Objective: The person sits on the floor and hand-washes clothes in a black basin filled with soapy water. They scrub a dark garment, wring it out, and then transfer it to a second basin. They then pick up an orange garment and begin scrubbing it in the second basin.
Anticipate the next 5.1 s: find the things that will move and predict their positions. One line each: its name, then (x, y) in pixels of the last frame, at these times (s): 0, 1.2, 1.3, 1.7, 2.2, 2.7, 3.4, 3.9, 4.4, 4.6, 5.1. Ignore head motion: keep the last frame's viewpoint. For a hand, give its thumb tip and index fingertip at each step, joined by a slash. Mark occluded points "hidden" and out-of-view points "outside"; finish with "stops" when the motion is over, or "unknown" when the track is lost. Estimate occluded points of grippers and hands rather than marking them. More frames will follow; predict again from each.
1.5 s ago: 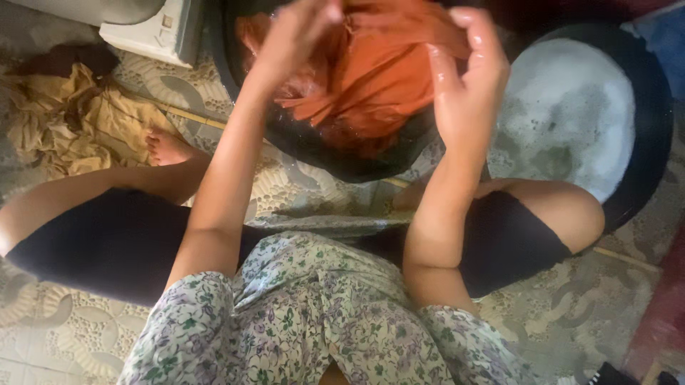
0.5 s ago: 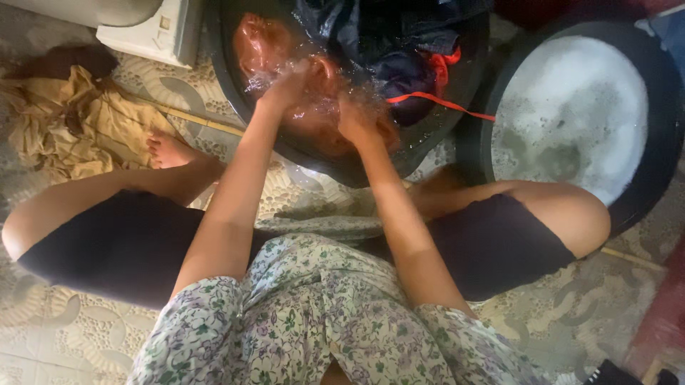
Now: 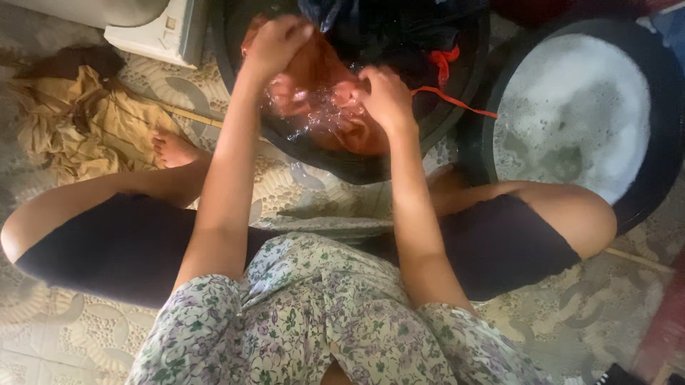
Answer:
orange garment: (319, 88) (304, 86) (299, 84) (301, 84) (320, 84) (318, 93) (328, 85) (316, 82) (319, 90) (319, 86) (306, 81)
left hand: (307, 30)/(301, 29) (321, 65)/(332, 77) (319, 63)/(332, 67) (328, 66)/(337, 74) (384, 81)/(387, 80) (304, 64)/(314, 59) (363, 66)/(366, 55) (289, 80)/(289, 69) (377, 84)/(380, 69) (339, 67)/(349, 72) (320, 53)/(333, 70)
right hand: (352, 95)/(360, 78) (349, 73)/(350, 56) (319, 82)/(322, 72) (329, 67)/(335, 67) (388, 54)/(386, 42) (302, 89)/(310, 88) (379, 64)/(380, 39) (338, 108)/(338, 95) (383, 47)/(376, 38) (364, 67)/(367, 64) (344, 57)/(341, 73)

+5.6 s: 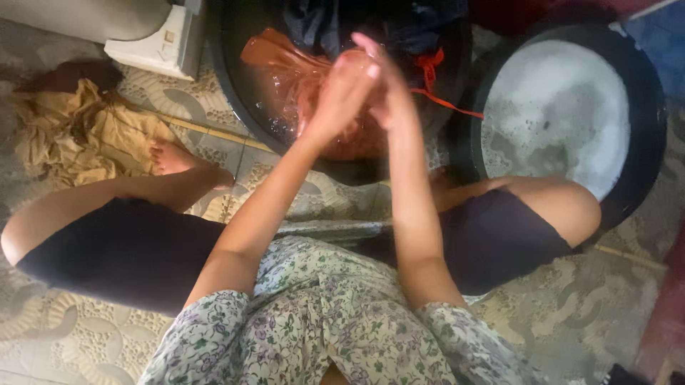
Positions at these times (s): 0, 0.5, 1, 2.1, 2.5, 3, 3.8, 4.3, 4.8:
orange garment: (316, 94) (326, 92) (322, 89) (327, 80) (336, 100) (312, 91) (356, 97) (344, 87) (334, 93)
left hand: (367, 66)/(371, 64) (293, 49)/(312, 54) (294, 30)/(312, 31) (317, 42)/(309, 2) (377, 98)/(370, 87) (301, 58)/(316, 51) (348, 73)/(345, 61) (322, 56)/(335, 45) (326, 107)/(332, 94)
right hand: (378, 49)/(361, 37) (274, 111)/(280, 105) (370, 56)/(354, 53) (368, 54)/(356, 41) (392, 64)/(391, 52) (325, 76)/(326, 65) (372, 71)/(382, 45) (361, 56)/(360, 56) (323, 120)/(325, 64)

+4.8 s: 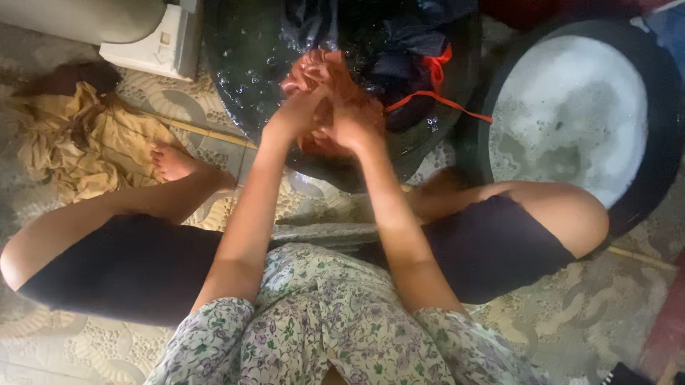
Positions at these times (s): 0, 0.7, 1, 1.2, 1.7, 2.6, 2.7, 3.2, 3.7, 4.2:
orange garment: (330, 98) (328, 111) (339, 90) (330, 96) (313, 105) (333, 92) (328, 98) (325, 118) (356, 100) (365, 80)
left hand: (323, 112)/(328, 99) (313, 108)/(318, 93) (297, 51)/(298, 42) (312, 42)/(315, 13) (313, 115)/(319, 79) (312, 37)/(312, 24) (323, 42)/(322, 26) (322, 127)/(330, 87) (318, 149)/(316, 66) (337, 89)/(332, 66)
right hand: (319, 126)/(319, 70) (355, 98)/(346, 92) (408, 59)/(404, 36) (369, 83)/(383, 40) (324, 125)/(327, 105) (353, 85)/(362, 54) (334, 104)/(346, 67) (325, 115)/(338, 93) (386, 66)/(389, 73) (434, 85)/(434, 76)

